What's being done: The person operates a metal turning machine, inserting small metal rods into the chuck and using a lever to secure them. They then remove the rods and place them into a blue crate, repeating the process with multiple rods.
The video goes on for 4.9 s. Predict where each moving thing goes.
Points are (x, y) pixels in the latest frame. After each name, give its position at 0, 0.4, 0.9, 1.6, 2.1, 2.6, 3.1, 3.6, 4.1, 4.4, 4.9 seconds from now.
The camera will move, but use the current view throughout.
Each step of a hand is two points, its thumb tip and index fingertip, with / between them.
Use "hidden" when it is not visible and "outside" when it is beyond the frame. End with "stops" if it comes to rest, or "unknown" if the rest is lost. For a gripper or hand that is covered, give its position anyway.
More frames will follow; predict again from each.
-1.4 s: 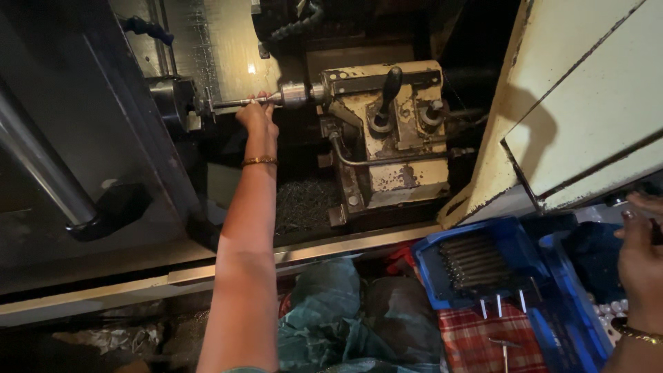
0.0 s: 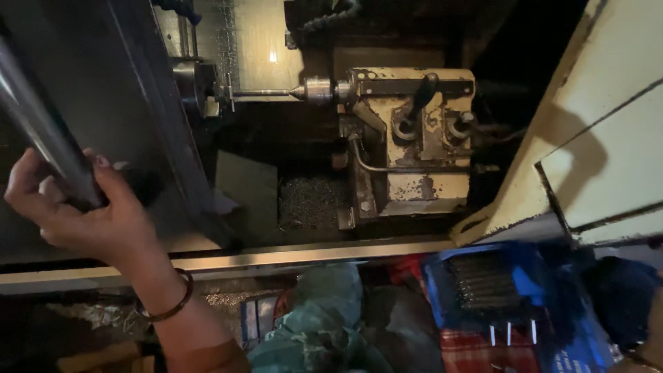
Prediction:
dark sliding machine door with steel handle: (83, 124) (74, 131) (102, 152) (191, 145) (260, 147) (284, 151) (293, 156) (424, 208) stops
left hand: (91, 167)/(52, 159) (96, 164)/(55, 159) (151, 161)/(111, 148) (375, 172)/(340, 137) (488, 186)/(452, 133) (556, 193)/(521, 129) (562, 185)/(529, 121) (526, 174)/(494, 116) (499, 181)/(468, 121) (495, 184)/(468, 125) (512, 188)/(485, 129)
right hand: (662, 262)/(653, 256) outside outside outside outside outside (661, 261)/outside (560, 324)/(565, 298) outside/(483, 372) outside/(481, 366) outside/(486, 356)

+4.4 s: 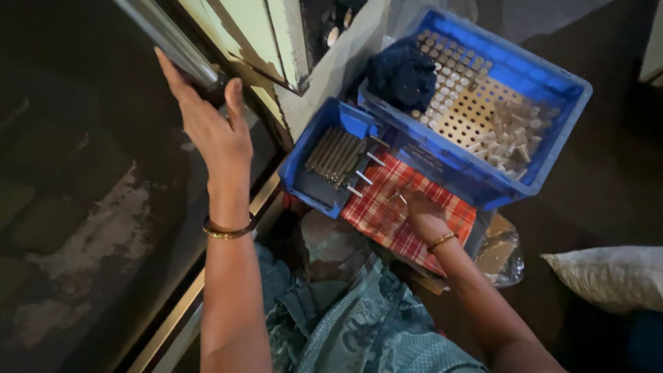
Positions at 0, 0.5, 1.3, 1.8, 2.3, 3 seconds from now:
shiny machined metal rod: (407, 203) (405, 195) (411, 187) (372, 196) stops
left hand: (235, 84)/(159, 60) (254, 73)/(179, 49) (291, 223)/(292, 209) (333, 212)/(338, 209) (365, 199)/(365, 209) (356, 201)/(370, 218)
right hand: (414, 209)/(399, 192) (400, 202)/(397, 182) (410, 195)/(400, 180) (376, 181)/(378, 154) (375, 182)/(381, 159) (388, 169)/(395, 145)

